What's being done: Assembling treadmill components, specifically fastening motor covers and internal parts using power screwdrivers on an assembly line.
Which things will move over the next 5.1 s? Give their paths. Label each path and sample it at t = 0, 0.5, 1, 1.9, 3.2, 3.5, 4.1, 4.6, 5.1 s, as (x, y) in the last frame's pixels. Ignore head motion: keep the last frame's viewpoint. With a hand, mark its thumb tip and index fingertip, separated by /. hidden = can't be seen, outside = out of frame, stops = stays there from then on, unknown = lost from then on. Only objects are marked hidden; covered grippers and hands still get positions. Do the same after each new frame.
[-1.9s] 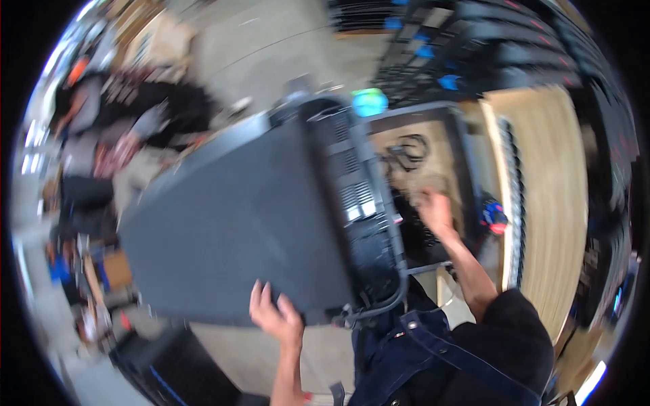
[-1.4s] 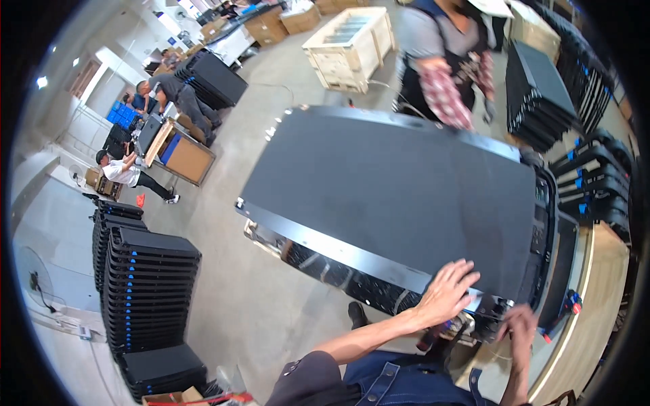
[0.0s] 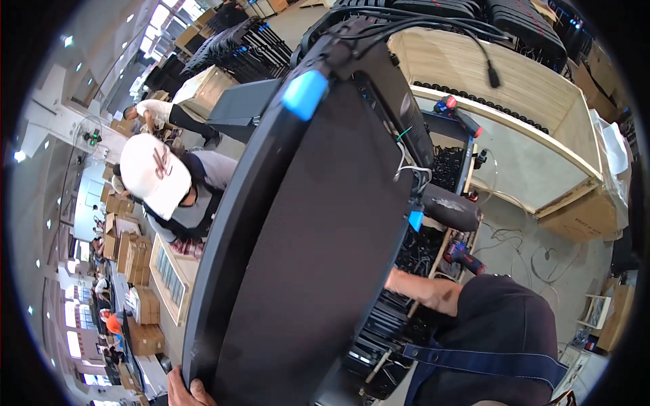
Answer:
black treadmill with motor cover and blue clips: (305, 228) (362, 246) (347, 261) stops
blue and red cordless drill: (462, 257) (462, 257) (446, 249) (479, 260) (479, 243) (475, 252) (487, 243) (479, 254) (477, 259)
pair of long black screws: hidden hidden hidden hidden (423, 299) (391, 267) (374, 245) stops
left hand: (194, 378)/(175, 364) (255, 285)/(256, 294) (297, 315)/(284, 308) (421, 276)/(413, 279) (429, 286)/(428, 284) (409, 262)/(384, 269) (441, 291)/(437, 289) (440, 293)/(437, 290) (443, 288)/(439, 285)
right hand: (370, 254)/(359, 263) (422, 269)/(413, 275) (450, 263)/(452, 251) (489, 270)/(483, 262) (489, 245)/(480, 238) (486, 247)/(473, 246) (498, 234)/(485, 235) (492, 251)/(481, 247) (488, 257)/(476, 251)

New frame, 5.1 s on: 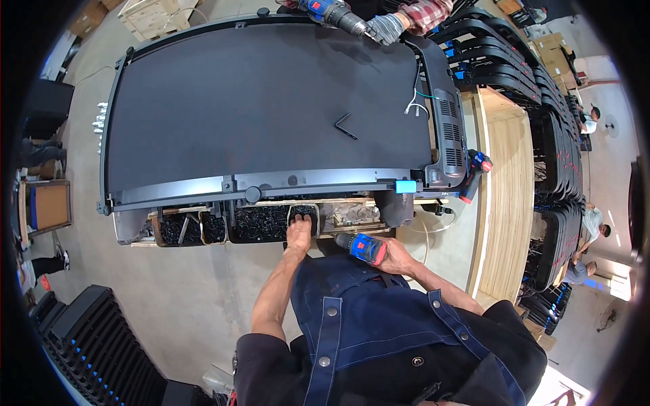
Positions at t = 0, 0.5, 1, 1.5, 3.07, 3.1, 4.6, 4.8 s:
blue and red cordless drill: (366, 249) (373, 248) (377, 241) (385, 239) (426, 225) (428, 226) (405, 180) (404, 176)
left hand: (304, 226)/(305, 221) (301, 227)/(302, 221) (316, 226)/(316, 217) (320, 220)/(322, 213) (361, 172)/(358, 170) (363, 171)/(362, 169) (372, 169)/(374, 162) (373, 169)/(375, 162)
right hand: (368, 260)/(367, 243) (376, 258)/(373, 242) (376, 261)/(372, 241) (386, 258)/(381, 235) (415, 242)/(418, 225) (417, 242)/(420, 225) (430, 195)/(421, 179) (431, 189)/(421, 176)

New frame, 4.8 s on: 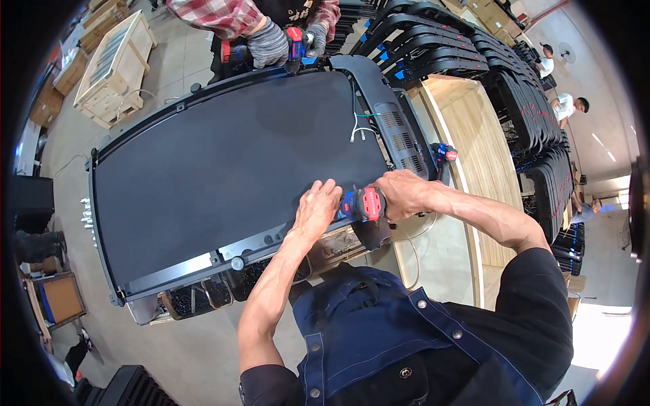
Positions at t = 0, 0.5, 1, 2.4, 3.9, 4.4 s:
blue and red cordless drill: (364, 204) (391, 220) (393, 271) (387, 272) (404, 246) (388, 212)
left hand: (335, 205)/(334, 200) (321, 261)/(318, 258) (297, 269)/(298, 263) (296, 264)/(296, 268) (340, 250)/(342, 245) (355, 222)/(368, 224)
right hand: (392, 208)/(380, 198) (415, 221)/(387, 202) (405, 276)/(390, 261) (398, 276)/(384, 261) (400, 276)/(390, 256) (402, 231)/(398, 213)

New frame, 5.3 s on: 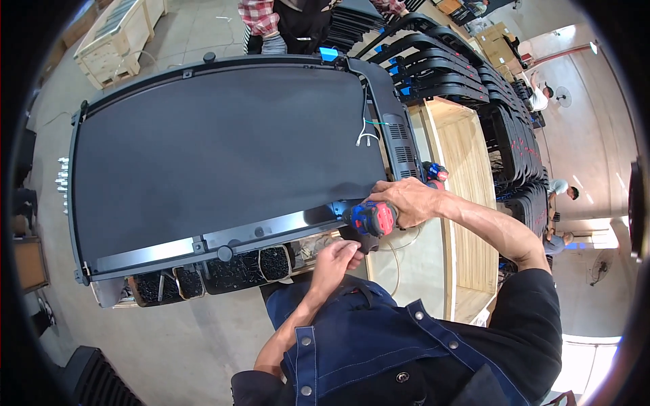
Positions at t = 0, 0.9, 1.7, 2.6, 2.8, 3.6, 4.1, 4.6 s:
black treadmill with motor cover and blue clips: (239, 157) (239, 157) (229, 145) (165, 285) (161, 331) (56, 262) (47, 265) (45, 275)
blue and red cordless drill: (372, 218) (356, 273) (321, 255) stops
left hand: (354, 244)/(359, 245) (334, 209)/(335, 201) (193, 256)/(190, 254) unknown
right hand: (399, 219)/(374, 203) (360, 290)/(362, 269) (272, 214)/(260, 213) (170, 200)/(155, 218) (133, 266)/(124, 286) (47, 283)/(48, 296) unknown

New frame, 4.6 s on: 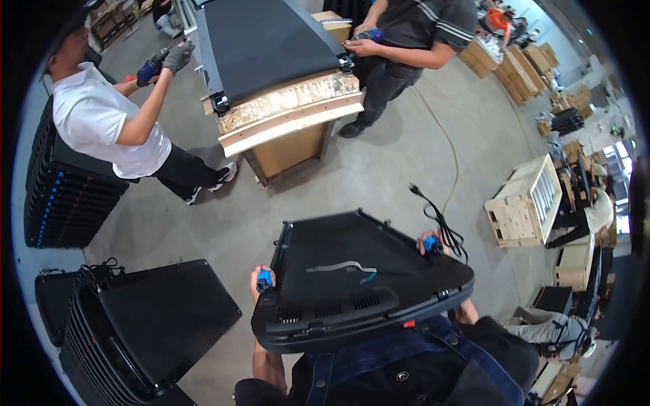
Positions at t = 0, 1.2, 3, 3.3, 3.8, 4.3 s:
black treadmill with motor cover and blue clips: (357, 282) (403, 296) stops
left hand: (254, 264)/(267, 268) (294, 258)/(295, 263) outside outside outside outside
right hand: (443, 226)/(423, 238) (357, 362)/(350, 364) outside outside outside outside

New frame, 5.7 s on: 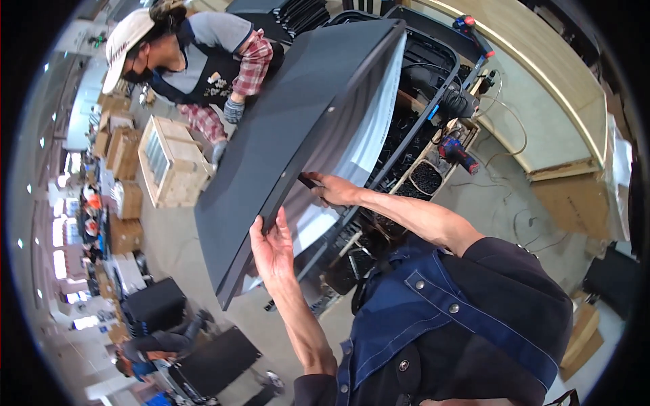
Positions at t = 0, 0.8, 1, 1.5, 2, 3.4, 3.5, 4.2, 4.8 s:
long black support bar: (308, 182) (350, 200) hidden hidden hidden hidden hidden hidden hidden
treadmill deck board with belt: (289, 147) (284, 154) (286, 150) (292, 169) (297, 175) (310, 174) (321, 157) (328, 150) (328, 150)
left hand: (256, 218)/(261, 209) (292, 228)/(301, 225) (296, 230)/(307, 227) (298, 271)/(305, 272) (302, 290)/(313, 282) (294, 280)/(295, 262) (292, 284)/(298, 263) (403, 260)/(410, 266) (400, 269)/(405, 274)
right hand: (314, 191)/(308, 176) (352, 188)/(343, 178) (410, 77)/(407, 84) (424, 83)/(425, 95) (439, 81)/(445, 85) (436, 97)/(438, 86) (433, 97)/(434, 87) (489, 95)/(500, 90) (494, 87)/(494, 83)

